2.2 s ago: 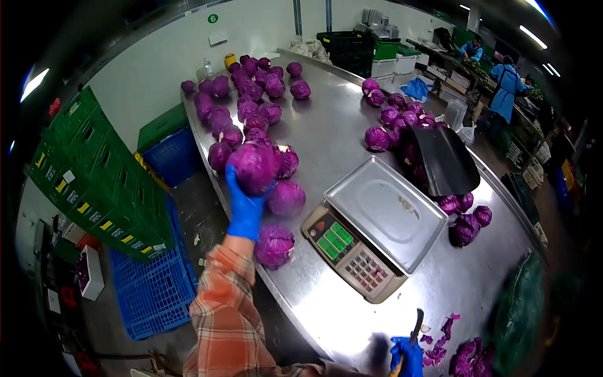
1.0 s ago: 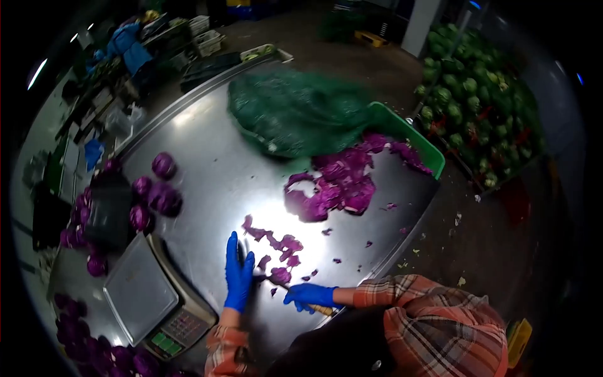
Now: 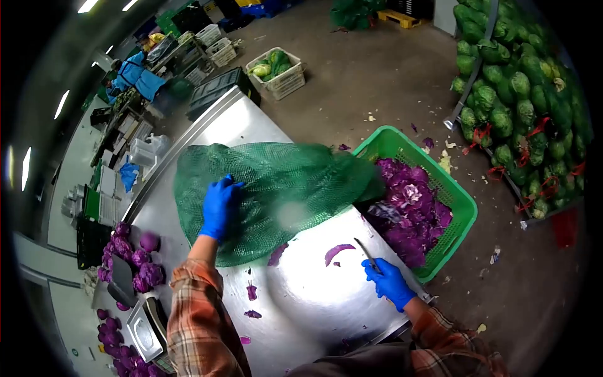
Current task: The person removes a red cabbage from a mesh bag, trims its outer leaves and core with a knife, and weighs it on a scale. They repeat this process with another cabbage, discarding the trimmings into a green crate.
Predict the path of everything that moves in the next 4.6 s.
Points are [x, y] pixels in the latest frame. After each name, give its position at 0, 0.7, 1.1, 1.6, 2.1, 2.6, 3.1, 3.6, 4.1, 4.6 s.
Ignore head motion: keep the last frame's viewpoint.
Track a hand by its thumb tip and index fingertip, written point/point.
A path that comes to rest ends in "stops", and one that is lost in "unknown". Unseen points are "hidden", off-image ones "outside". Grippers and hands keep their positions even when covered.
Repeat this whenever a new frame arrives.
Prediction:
curved knife with wooden handle: [373, 263] [378, 260] [378, 261] [379, 267] [371, 280] [300, 337] [303, 343] [299, 338] [302, 338] [403, 311]
green mesh bag: [264, 195] [266, 188] [272, 194] [277, 199] stops
dark red cabbage with split brown stem: hidden [238, 175] [237, 196] [256, 210] [298, 309] [285, 346] [285, 347] [287, 349] [277, 342] [333, 285]
left hand: [238, 195]/[237, 180] [278, 208]/[271, 201] [235, 169]/[235, 171] [247, 183]/[250, 187] [311, 316]/[295, 288] [279, 373]/[245, 349] outside/[245, 352] outside/[246, 352] [274, 362]/[251, 334] [356, 351]/[333, 297]
right hand: [367, 270]/[365, 266] [374, 268]/[367, 259] [375, 269]/[368, 261] [375, 267]/[371, 257] [370, 301]/[367, 280] [300, 346]/[294, 330] [306, 357]/[299, 340] [299, 352]/[295, 336] [297, 353]/[294, 330] [391, 325]/[392, 299]

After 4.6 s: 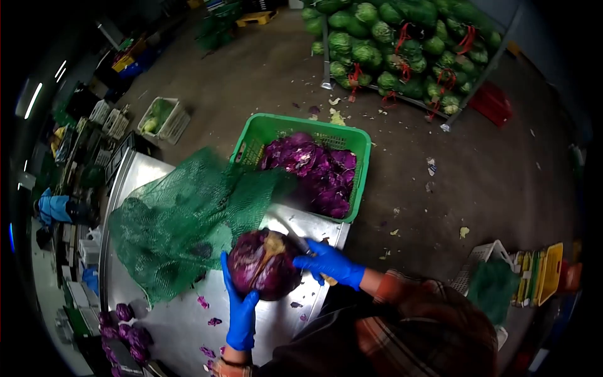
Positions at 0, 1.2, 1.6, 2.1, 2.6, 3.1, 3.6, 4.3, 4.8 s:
curved knife with wooden handle: [301, 244] [214, 262] [231, 264] [254, 261] [271, 252] [289, 241] [247, 291] [253, 281] [258, 288]
green mesh bag: [193, 219] [179, 235] [175, 232] [155, 244] [178, 227] [178, 218] stops
dark red cabbage with split brown stem: [266, 265] [336, 180] stops
large round red cabbage: hidden [150, 276] [151, 267] [214, 269] [269, 306] [260, 302] [242, 321] [236, 306] [234, 305]
left hand: [260, 293]/[226, 258] [137, 275]/[134, 276] [132, 259]/[139, 258] [189, 280]/[183, 268] [242, 308]/[236, 290] [226, 306]/[237, 291] [213, 334]/[220, 320] [234, 312]/[202, 297] [230, 310]/[204, 296]
right hand: [292, 260]/[290, 241] [219, 272]/[217, 262] [232, 273]/[234, 269] [240, 261]/[247, 262] [211, 214]/[214, 210] [285, 246]/[282, 248] [247, 298]/[246, 291] [265, 292]/[258, 281] [262, 295]/[260, 287]

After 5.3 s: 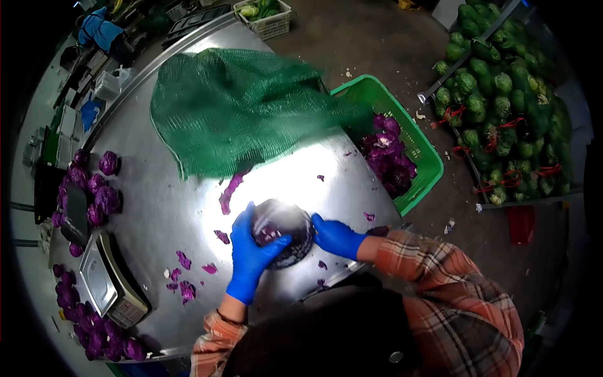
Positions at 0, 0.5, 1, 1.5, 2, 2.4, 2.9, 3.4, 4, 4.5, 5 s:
curved knife with wooden handle: [309, 221] hidden hidden hidden [289, 180] [303, 202] [323, 232] [337, 226] [311, 239] [312, 242] [326, 236]
large round red cabbage: [281, 234] [266, 239] [284, 235] [255, 240] [240, 281] [259, 249] [273, 233] [273, 241] [271, 240] [270, 249] [271, 256]
round cabbage stem slice: hidden hidden hidden [296, 196] [288, 197] [399, 173] [381, 150] stops
left hand: [286, 239]/[249, 203] [281, 242]/[248, 207] [293, 231]/[257, 195] [246, 231]/[227, 206] [225, 288]/[214, 255] [238, 258]/[238, 244] [249, 231]/[244, 215] [253, 235]/[251, 210] [251, 232]/[244, 210] [249, 240]/[246, 212] [251, 242]/[246, 224]
right hand: [315, 232]/[314, 222] [307, 241]/[303, 232] [287, 220]/[284, 213] [323, 249]/[323, 246] [293, 203]/[303, 188] [404, 183]/[408, 173] [334, 239]/[335, 233] [347, 229]/[348, 224] [319, 247]/[313, 236] [328, 244]/[325, 240] [338, 243]/[336, 238]

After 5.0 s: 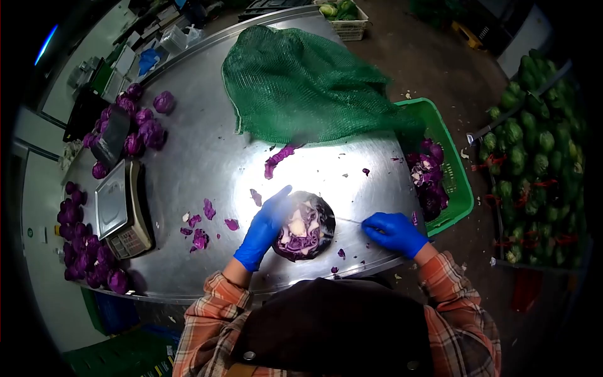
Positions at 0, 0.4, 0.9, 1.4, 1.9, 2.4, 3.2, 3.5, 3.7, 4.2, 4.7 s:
curved knife with wooden handle: [358, 222] [373, 223] [371, 227] [362, 202] [352, 177] [342, 213] [324, 190] [339, 179] [340, 217] [339, 222] [333, 173]
large round red cabbage: [301, 225] [290, 222] [291, 218] [323, 225] [321, 235] [312, 236] [314, 243] [305, 247] [310, 238] [316, 238] [300, 227]
large purple outer cabbage leaf: hidden hidden hidden hidden hidden hidden [317, 203] [318, 195] [276, 231] stops
left hand: [289, 204]/[288, 189] [273, 201]/[281, 187] [267, 199]/[274, 187] [325, 223]/[295, 189] [317, 240]/[295, 203] [307, 237]/[288, 198] [308, 257]/[286, 221] [294, 259]/[269, 230] [306, 253]/[275, 215] [323, 254]/[296, 211] [294, 240]/[272, 220]
right hand: [367, 233]/[366, 227] [379, 230]/[381, 227] [377, 231]/[379, 227] [345, 221]/[348, 198] [350, 193]/[355, 184] [348, 226]/[346, 203] [323, 200]/[325, 193] [336, 191]/[335, 182] [344, 227]/[338, 207] [341, 231]/[344, 211] [331, 186]/[333, 183]

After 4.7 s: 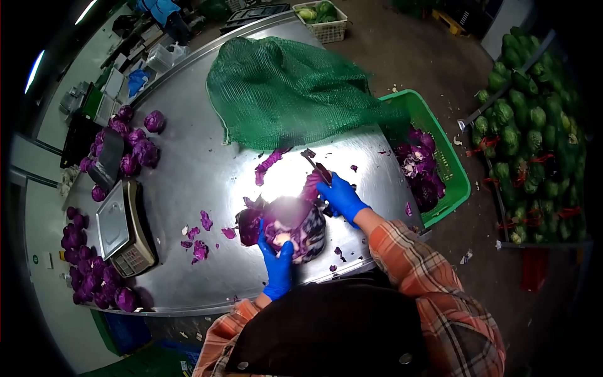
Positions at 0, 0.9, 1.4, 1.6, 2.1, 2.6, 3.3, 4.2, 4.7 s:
curved knife with wooden handle: [320, 172] [349, 192] [348, 192] [347, 192] [344, 192] [364, 207] hidden hidden [337, 211]
large round red cabbage: [293, 229] [327, 223] [308, 213] [319, 214] [327, 213] [310, 214] [307, 206] [302, 223] [306, 220]
cupped purple cabbage leaf: hidden hidden hidden hidden hidden hidden hidden [330, 183] [351, 193]
left hand: [288, 242]/[265, 224] [330, 233]/[297, 200] [295, 215]/[274, 192] [320, 220]/[287, 182] [330, 221]/[302, 187] [299, 219]/[288, 188] [312, 220]/[281, 186] [311, 238]/[273, 205] [324, 236]/[284, 196]
right hand: [319, 185]/[322, 182] [347, 208]/[345, 211] [342, 193]/[340, 191] [347, 207]/[350, 193] [347, 196]/[343, 193] [351, 211]/[352, 214] [322, 198]/[326, 179] [340, 196]/[347, 178] [347, 221]/[355, 214]

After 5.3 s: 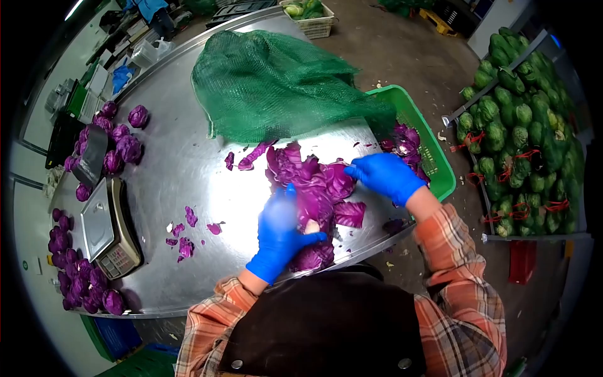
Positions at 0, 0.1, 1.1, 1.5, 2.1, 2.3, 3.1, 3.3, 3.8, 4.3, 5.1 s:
curved knife with wooden handle: [347, 166] [357, 158] [310, 170] [324, 171] [349, 172] [349, 209] [329, 175] [343, 170] [350, 173] [357, 176] [345, 188]
large round red cabbage: [303, 212] [305, 213] [270, 236] [300, 223] [306, 213] [306, 210] [309, 196] [318, 198] [314, 204] [323, 202] [293, 212]
left hand: [321, 236]/[290, 184] [323, 239]/[296, 186] [242, 229]/[250, 218] [285, 221]/[275, 195] [296, 204]/[293, 182] [292, 192]/[290, 175] [329, 218]/[302, 175] [332, 218]/[311, 176] [323, 220]/[297, 184] [316, 210]/[298, 181] [305, 235]/[272, 195]
right hand: [347, 177]/[359, 177] [350, 169]/[364, 168] [304, 185]/[308, 177] [335, 230]/[342, 204] [340, 179]/[343, 173] [348, 214]/[348, 202] [335, 185]/[332, 171] [337, 176]/[335, 180] [339, 196]/[344, 180] [353, 179]/[345, 186] [341, 195]/[343, 194]

